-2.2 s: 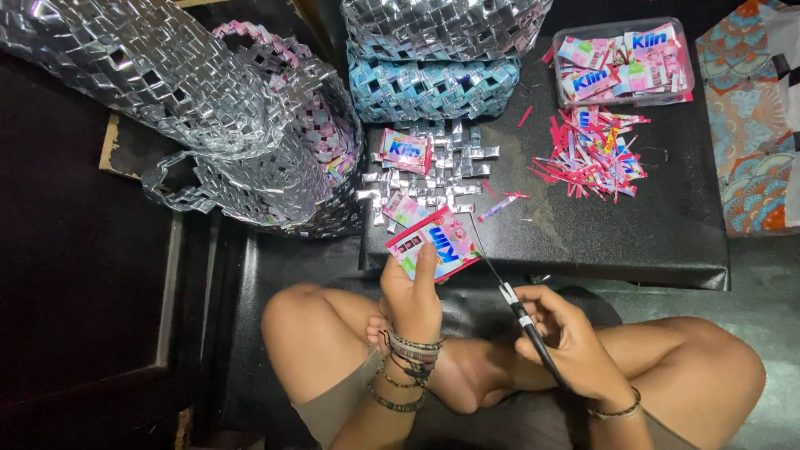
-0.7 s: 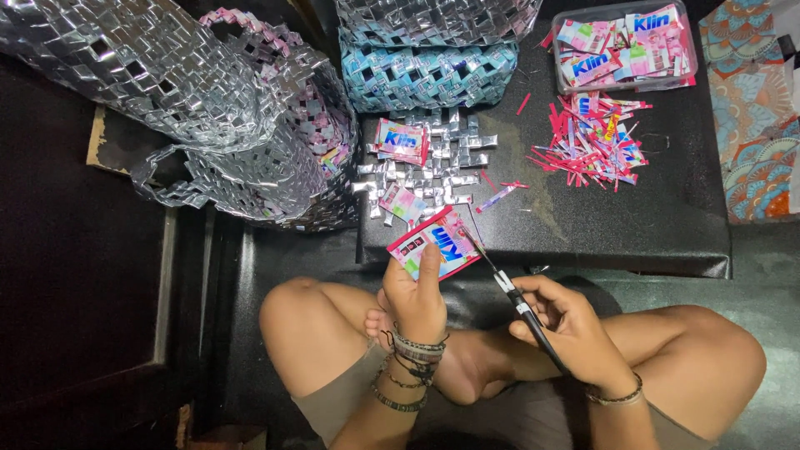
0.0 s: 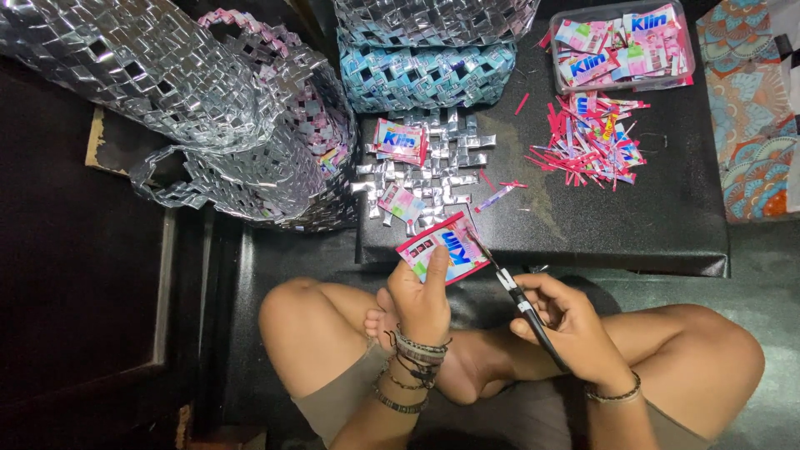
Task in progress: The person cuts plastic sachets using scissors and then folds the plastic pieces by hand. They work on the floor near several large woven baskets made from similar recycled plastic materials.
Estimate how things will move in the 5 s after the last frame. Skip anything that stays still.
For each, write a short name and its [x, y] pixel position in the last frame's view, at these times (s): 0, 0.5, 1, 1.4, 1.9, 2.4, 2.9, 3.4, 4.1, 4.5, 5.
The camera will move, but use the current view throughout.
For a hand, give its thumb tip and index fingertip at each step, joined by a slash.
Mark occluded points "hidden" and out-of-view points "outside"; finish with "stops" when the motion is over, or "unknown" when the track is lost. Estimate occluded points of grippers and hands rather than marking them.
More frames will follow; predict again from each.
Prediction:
black and white scissors: [516, 295] [518, 294] [519, 293] [519, 293] [522, 276] [531, 261] [565, 231] [564, 228] stops
pink Klin sachet: [442, 249] [446, 251] [451, 255] [454, 254] [460, 244] [459, 234] [438, 229] [440, 232] [483, 263] [509, 265] [488, 261]
left hand: [441, 254]/[443, 258] [442, 254]/[444, 257] [448, 257]/[451, 260] [450, 256]/[454, 260] [458, 244]/[460, 251] [456, 229]/[459, 238] [430, 227]/[445, 230] [438, 236]/[445, 229] [481, 265]/[475, 262] [505, 286]/[492, 282] [473, 266]/[467, 274]
right hand: [511, 330]/[509, 290] [512, 328]/[511, 291] [512, 328]/[511, 288] [513, 326]/[512, 286] [518, 309]/[516, 270] [525, 290]/[532, 257] [573, 268]/[590, 232] [569, 264]/[587, 233] [512, 269]/[536, 222] [538, 260]/[533, 261] [516, 273]/[521, 257]

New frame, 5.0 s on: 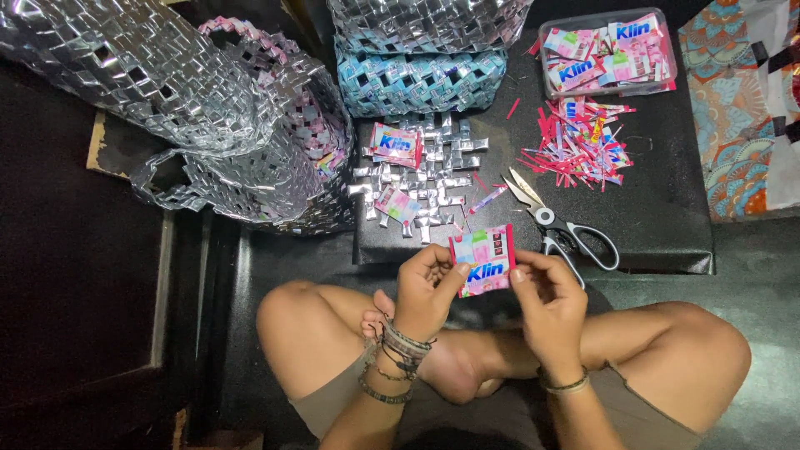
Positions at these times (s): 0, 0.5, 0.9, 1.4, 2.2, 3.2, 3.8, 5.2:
black and white scissors: [558, 225] [558, 225] [558, 225] [562, 222] [530, 289] [521, 296] stops
pink Klin sachet: [482, 260] [504, 262] [474, 266] [458, 258] [443, 245] [437, 249] [438, 251] [450, 258]
left hand: [469, 265]/[462, 273] [510, 300]/[478, 245] [474, 270]/[479, 260] [457, 258]/[462, 263] [444, 246]/[447, 246] [440, 253]/[440, 248] [438, 254]/[439, 245] [446, 247]/[448, 240]
right hand: [510, 272]/[515, 256] [522, 277]/[516, 262] [514, 280]/[511, 249] [566, 263]/[582, 223] [527, 335]/[525, 276] [520, 336]/[515, 286] stops

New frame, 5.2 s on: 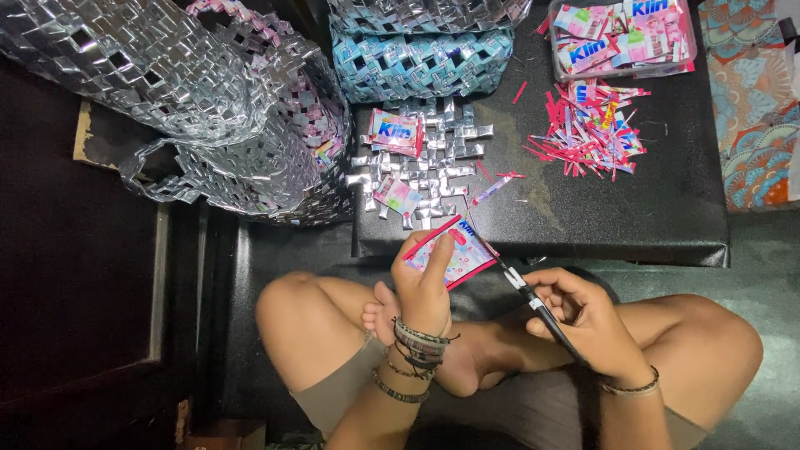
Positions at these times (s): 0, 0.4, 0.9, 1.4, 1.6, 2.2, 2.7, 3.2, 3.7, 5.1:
black and white scissors: [528, 294] [527, 292] [526, 290] [527, 281] [527, 282] [526, 276] [561, 225] [569, 212] stops
pink Klin sachet: [450, 252] [451, 252] [454, 251] [459, 246] [461, 247] [460, 243] [438, 237] [438, 236] [474, 259] [369, 236]
left hand: [446, 241]/[448, 234] [446, 240]/[449, 234] [451, 241]/[452, 235] [458, 235]/[459, 231] [464, 227]/[459, 234] [462, 224]/[457, 229] [418, 225]/[425, 218] [412, 232]/[426, 225] [413, 257]/[462, 253] [350, 239]/[362, 231]
right hand: [526, 331]/[523, 283] [526, 331]/[523, 286] [524, 327]/[522, 281] [526, 318]/[525, 273] [525, 313]/[526, 270] [524, 308]/[525, 267] [565, 262]/[582, 233] [562, 249]/[581, 213] [508, 267]/[505, 255] [411, 214]/[410, 192]

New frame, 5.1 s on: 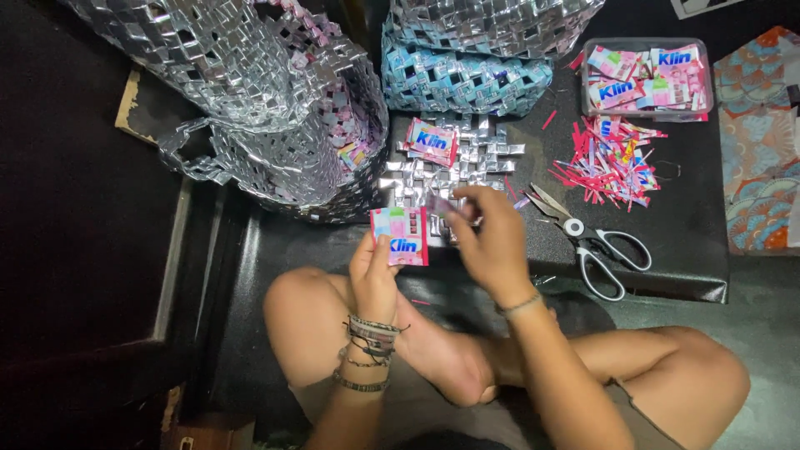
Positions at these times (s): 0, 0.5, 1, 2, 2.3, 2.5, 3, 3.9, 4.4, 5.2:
pink Klin sachet: [400, 236] [488, 258] [518, 288] [521, 286] [520, 295] [522, 295] [525, 295] [528, 293] [526, 298] [530, 300]
small cut sachet piece: [450, 209] [533, 245] [541, 269] [530, 269] [533, 276] [531, 278] [533, 276] [537, 275] stops
left hand: [381, 237]/[393, 231] [461, 250]/[479, 242] [490, 274]/[510, 274] [500, 278]/[514, 267] [503, 284]/[516, 274] [501, 285]/[514, 275] [502, 287]/[516, 275] [505, 283]/[521, 274] [506, 290]/[523, 276] [510, 292]/[525, 280]
right hand: [451, 218]/[454, 197] [542, 253]/[551, 234] [544, 255]/[551, 245] [516, 294]/[546, 244] [522, 294]/[541, 250] [524, 292]/[536, 253] [533, 289]/[546, 250] [547, 295]/[560, 260] [545, 289]/[547, 261] [543, 293]/[554, 257]

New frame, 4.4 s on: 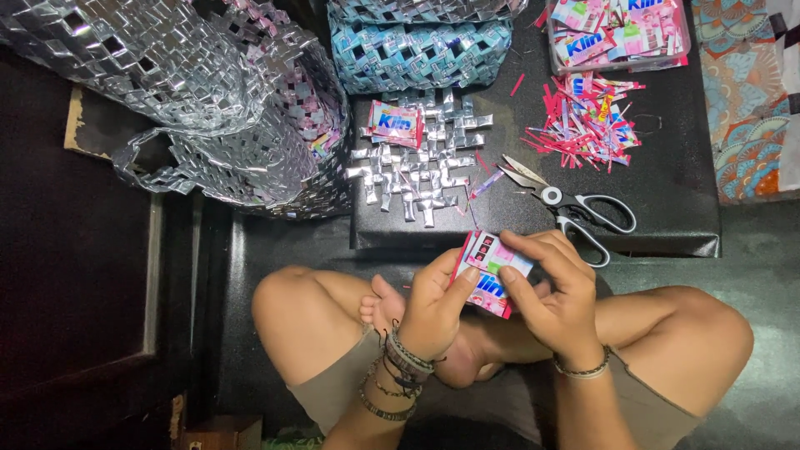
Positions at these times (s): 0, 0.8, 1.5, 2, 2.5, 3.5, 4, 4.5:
pink Klin sachet: [488, 276] [492, 278] [489, 275] [486, 272] [490, 271] [493, 280] [494, 282] [501, 291]
small cut sachet piece: [499, 256] [499, 258] [497, 255] [492, 252] [496, 252] [499, 260] [500, 261] [511, 270]
left hand: [469, 270]/[487, 255] [473, 272]/[489, 258] [471, 271]/[487, 257] [466, 268]/[481, 254] [470, 269]/[487, 256] [472, 276]/[489, 261] [489, 284]/[495, 263] [498, 296]/[501, 267]
right hand: [503, 265]/[503, 237] [501, 270]/[510, 231] [507, 271]/[516, 233] [502, 282]/[516, 230] [513, 276]/[523, 229] [507, 275]/[507, 237] [505, 276]/[508, 234] [536, 282]/[511, 237]

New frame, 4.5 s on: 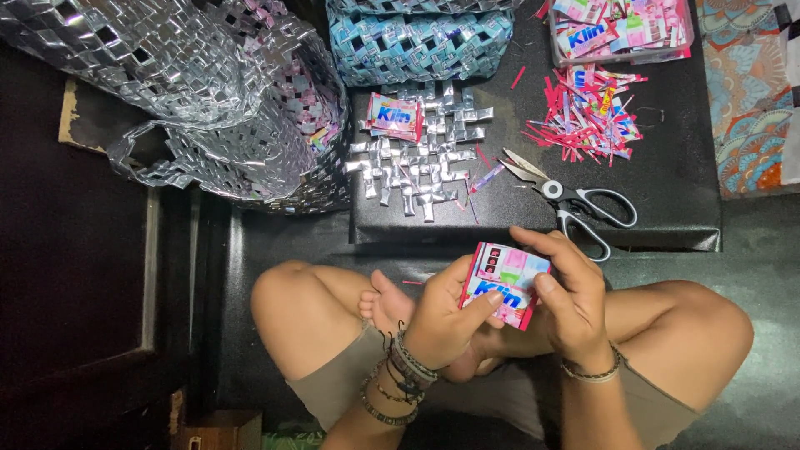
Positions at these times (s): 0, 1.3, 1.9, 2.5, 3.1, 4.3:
pink Klin sachet: [502, 289] [494, 280] [497, 287] [493, 288] [492, 287] [486, 285]
small cut sachet piece: [512, 267] [500, 261] [501, 267] [495, 269] [494, 268] [490, 264]
left hand: [499, 294]/[502, 264] [488, 282]/[498, 264] [488, 293]/[499, 281] [484, 294]/[496, 283] [480, 287]/[494, 281] [470, 273]/[486, 294]
right hand: [539, 280]/[513, 235] [519, 280]/[516, 241] [504, 292]/[512, 239] [503, 293]/[494, 250] [503, 291]/[496, 247] [496, 281]/[499, 235]

